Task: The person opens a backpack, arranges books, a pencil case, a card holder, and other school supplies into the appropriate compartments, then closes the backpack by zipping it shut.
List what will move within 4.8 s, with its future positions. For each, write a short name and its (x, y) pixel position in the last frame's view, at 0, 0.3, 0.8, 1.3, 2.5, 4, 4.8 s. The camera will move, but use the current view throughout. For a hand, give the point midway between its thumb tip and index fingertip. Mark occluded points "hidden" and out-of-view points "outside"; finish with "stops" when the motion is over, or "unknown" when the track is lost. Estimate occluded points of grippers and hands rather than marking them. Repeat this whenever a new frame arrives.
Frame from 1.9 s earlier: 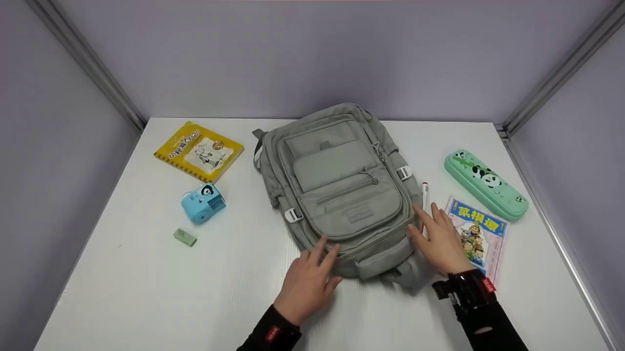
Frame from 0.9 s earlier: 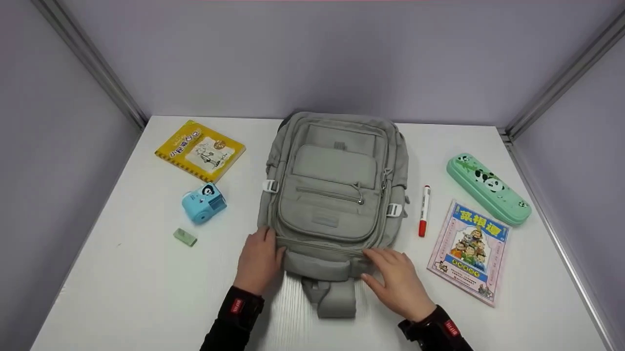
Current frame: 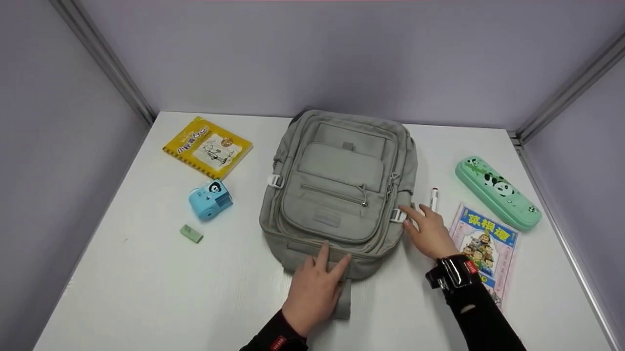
gray backpack: (339, 191) (338, 192) (344, 186) (349, 181) (346, 178) stops
left hand: (343, 270) (340, 266) (313, 248) (287, 222) (313, 244) (362, 245) (357, 249)
right hand: (401, 213) (403, 222) (395, 234) (373, 248) (394, 224) (376, 229) (377, 227)

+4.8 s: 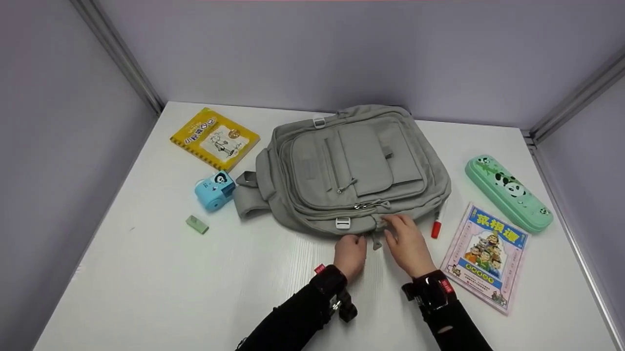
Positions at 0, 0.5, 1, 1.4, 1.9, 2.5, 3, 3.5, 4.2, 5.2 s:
gray backpack: (353, 170) (353, 171) (355, 170) (357, 171) (358, 171) (362, 179) (362, 179) (360, 178) (359, 178) (343, 185)
white marker with red cap: (439, 215) (439, 215) (439, 215) (439, 215) (439, 215) (448, 218) (455, 211) stops
left hand: (362, 245) (334, 249) (300, 238) (296, 236) (298, 236) (280, 224) (271, 224) (270, 225) (273, 226) (258, 227)
right hand: (384, 224) (387, 224) (394, 224) (377, 222) (326, 229) (349, 242) (368, 238) (395, 230) (322, 236) (347, 258)

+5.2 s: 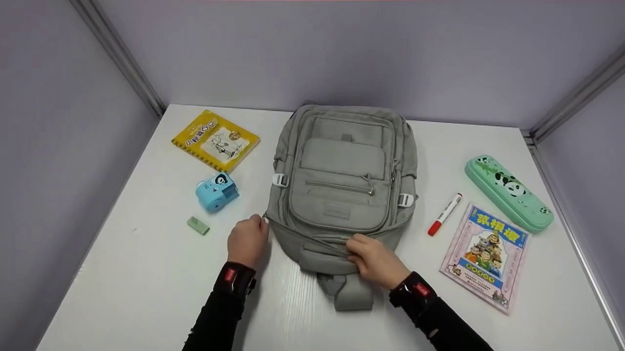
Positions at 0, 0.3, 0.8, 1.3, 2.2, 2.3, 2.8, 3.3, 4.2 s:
left hand: (258, 227) (260, 218) (261, 194) (261, 197) (253, 211) (253, 212) (253, 208) (225, 161) (223, 164)
right hand: (347, 258) (358, 263) (361, 266) (366, 248) (404, 225) (405, 222) (409, 174) (418, 159) (415, 165)

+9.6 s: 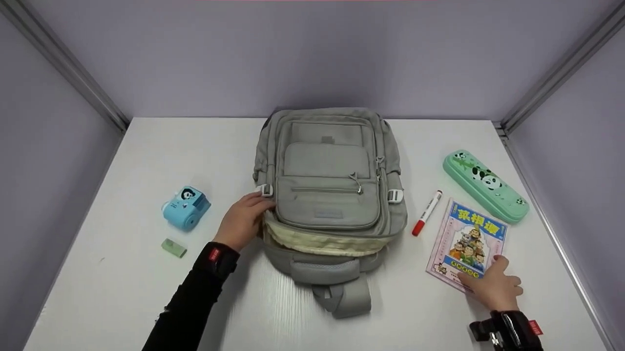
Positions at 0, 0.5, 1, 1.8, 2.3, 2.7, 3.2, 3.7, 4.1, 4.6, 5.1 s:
pink illustrated book: (467, 249) (467, 248) (468, 249) (474, 253) (461, 250) (407, 261) (350, 205) (341, 198) hidden hidden hidden
left hand: (267, 207) (266, 210) (267, 210) (269, 197) (268, 149) (265, 148) (265, 149) (265, 155) (264, 196) (261, 226) (272, 242)
right hand: (479, 268) (481, 276) (484, 275) (505, 263) (495, 262) (448, 261) (378, 209) (378, 197) (409, 238) (387, 248) (395, 236)

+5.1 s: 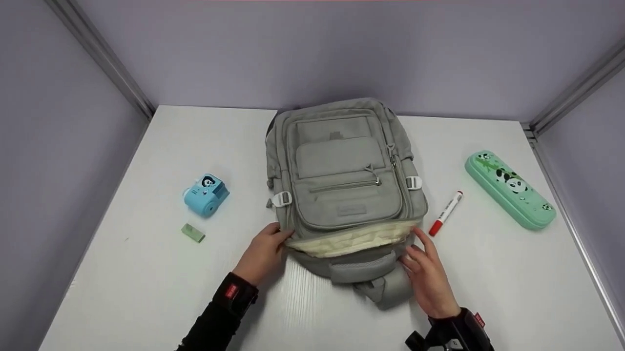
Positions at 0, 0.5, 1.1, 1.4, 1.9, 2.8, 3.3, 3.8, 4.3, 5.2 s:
gray backpack: (345, 187) (335, 186) (334, 185) (333, 184) (324, 181) stops
white marker with red cap: (446, 214) (446, 214) (446, 214) (446, 214) (444, 186) (450, 182) stops
left hand: (288, 235) (300, 247) (273, 197) (277, 203) (292, 226) (296, 227) stops
right hand: (412, 236) (423, 224) (381, 264) (387, 250) (409, 216) (304, 249) (321, 252) (359, 261) (391, 255) (413, 241)

